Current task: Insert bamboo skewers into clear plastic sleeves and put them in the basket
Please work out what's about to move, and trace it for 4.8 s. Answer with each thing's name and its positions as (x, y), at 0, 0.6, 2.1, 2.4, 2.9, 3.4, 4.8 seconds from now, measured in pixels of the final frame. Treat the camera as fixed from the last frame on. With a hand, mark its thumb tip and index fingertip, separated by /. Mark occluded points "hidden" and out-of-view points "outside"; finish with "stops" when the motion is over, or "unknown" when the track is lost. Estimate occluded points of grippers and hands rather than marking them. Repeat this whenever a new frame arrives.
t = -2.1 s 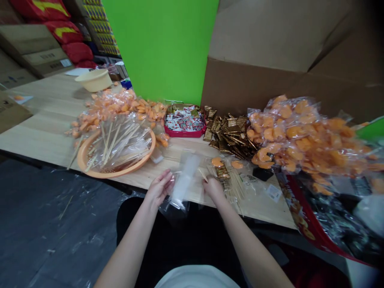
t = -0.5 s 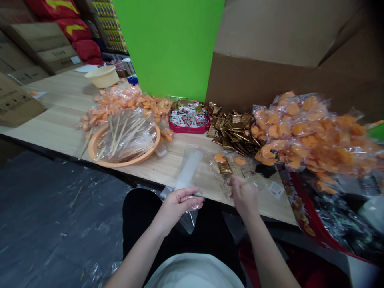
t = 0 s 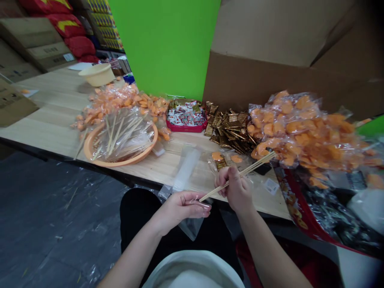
bunch of bamboo skewers: (236, 176) (229, 180) hidden (200, 213) (209, 220) (193, 227) (205, 225)
clear plastic sleeve: (191, 224) (198, 219) (197, 217) (199, 217) (207, 223) (194, 227) (207, 227)
left hand: (205, 209)/(209, 198) (210, 213)/(215, 200) (204, 195)/(211, 189) (206, 196)/(213, 197) (220, 205)/(222, 203) (199, 191)/(199, 189) (209, 196)/(214, 192)
right hand: (232, 166)/(222, 185) (222, 170)/(218, 191) (209, 197)/(203, 188) (213, 191)/(207, 190) (233, 192)/(228, 191) (250, 222)/(247, 228) (215, 193)/(214, 192)

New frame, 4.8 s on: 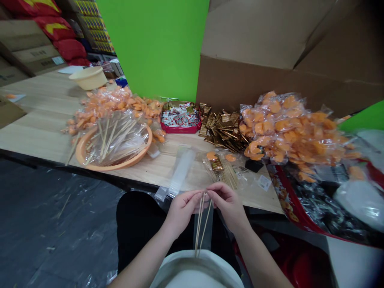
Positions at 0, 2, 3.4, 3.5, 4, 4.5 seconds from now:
bunch of bamboo skewers: (201, 224) hidden (92, 142) stops
clear plastic sleeve: (203, 226) hidden (92, 142) stops
bunch of bamboo skewers: hidden hidden (222, 215) (219, 211) (229, 202) (219, 206)
left hand: (203, 194)/(208, 191) (133, 143)/(127, 129) (219, 211)/(221, 207) (222, 210)/(224, 208) (203, 182)/(206, 179) (200, 201)/(205, 201)
right hand: (209, 191)/(208, 191) (234, 218)/(233, 222) (222, 223)/(223, 230) (216, 232)/(217, 238) (230, 188)/(225, 201) (206, 185)/(207, 191)

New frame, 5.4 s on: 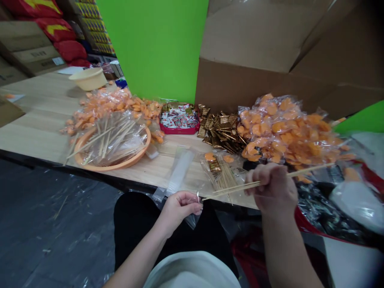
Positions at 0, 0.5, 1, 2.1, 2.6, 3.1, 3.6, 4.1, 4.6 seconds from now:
bunch of bamboo skewers: (267, 181) (229, 177) (185, 224) (194, 208) (201, 203) (201, 214) (200, 229) (200, 232) (200, 219)
clear plastic sleeve: (192, 214) (192, 226) (188, 229) (196, 208) (200, 205) (201, 215) (199, 229) (200, 231) (199, 221)
left hand: (203, 206)/(198, 201) (205, 210)/(206, 205) (206, 203)/(206, 198) (200, 192)/(200, 191) (202, 196)/(205, 195) (195, 185)/(196, 189) (204, 197)/(202, 190) (202, 192)/(198, 191) (203, 194)/(199, 184)
right hand: (286, 167)/(268, 184) (220, 169)/(218, 189) (213, 190)/(206, 168) (218, 190)/(216, 183) (212, 189)/(207, 188) unknown

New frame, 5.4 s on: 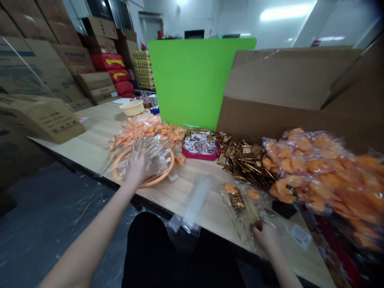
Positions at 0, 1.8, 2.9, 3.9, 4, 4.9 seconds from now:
bunch of bamboo skewers: (253, 218) (217, 209) (238, 252) (278, 238) (293, 234) (227, 233)
clear plastic sleeve: hidden (201, 200) (205, 210) (210, 251) (210, 256) (203, 269)
left hand: (152, 162)/(149, 154) (204, 212)/(207, 206) (211, 210)/(211, 205) (219, 225)/(224, 228) (219, 226)/(222, 229) (229, 238)/(234, 239)
right hand: (255, 225)/(254, 229) (203, 199)/(207, 208) (237, 230)/(228, 230) (296, 227)/(276, 235) (320, 226)/(295, 235) (260, 207)/(256, 188)

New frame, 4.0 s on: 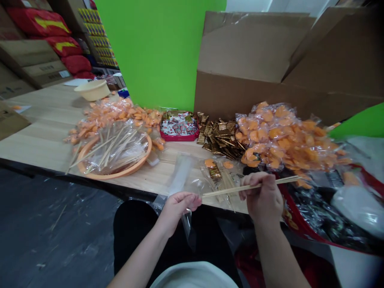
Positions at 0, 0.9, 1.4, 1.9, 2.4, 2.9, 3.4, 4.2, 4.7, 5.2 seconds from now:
bunch of bamboo skewers: (251, 187) (202, 200) (187, 225) (195, 212) (198, 216) (201, 221) (204, 234) (200, 233) (185, 235) hidden
clear plastic sleeve: (188, 222) (182, 234) (184, 227) (195, 213) (196, 218) (196, 223) (201, 236) (199, 234) (185, 235) hidden
left hand: (195, 196)/(198, 198) (203, 203)/(208, 203) (200, 199)/(199, 193) (196, 195)/(200, 192) (200, 200)/(207, 202) (192, 192)/(195, 192) (207, 205)/(206, 200) (205, 202)/(200, 191) (198, 218)/(199, 215) (138, 146)/(141, 143)
right hand: (269, 176)/(252, 187) (228, 172)/(225, 157) (204, 191)/(203, 193) (205, 194)/(201, 190) (207, 193)/(201, 194) (244, 232)/(243, 234) (209, 205)/(208, 202) (220, 199)/(213, 188) (214, 194)/(208, 194) (227, 190)/(227, 192)

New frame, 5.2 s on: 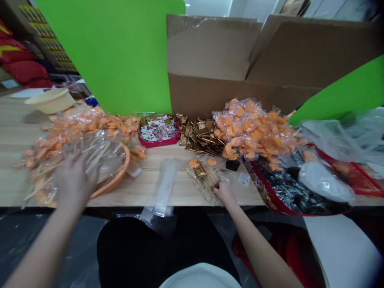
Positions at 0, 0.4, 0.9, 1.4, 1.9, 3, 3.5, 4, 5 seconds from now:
bunch of bamboo skewers: (213, 179) (217, 184) (219, 191) (202, 219) (202, 179) (194, 202) (214, 173) (196, 189) (185, 224)
clear plastic sleeve: hidden hidden hidden hidden (165, 180) (176, 192) (180, 223) (176, 233) (183, 228)
left hand: (108, 160)/(112, 156) (177, 209)/(181, 204) (187, 215)/(190, 211) (205, 219)/(210, 228) (170, 182)/(172, 180) (180, 187)/(181, 180) (189, 207)/(189, 197) (191, 209)/(194, 202) (187, 206)/(192, 201)
right hand: (213, 186)/(213, 188) (217, 192)/(218, 193) (222, 199)/(223, 205) (206, 205)/(202, 209) (197, 180)/(194, 186) (188, 203)/(188, 210) (212, 166)/(206, 178) (212, 168)/(209, 151) (193, 207)/(185, 200)

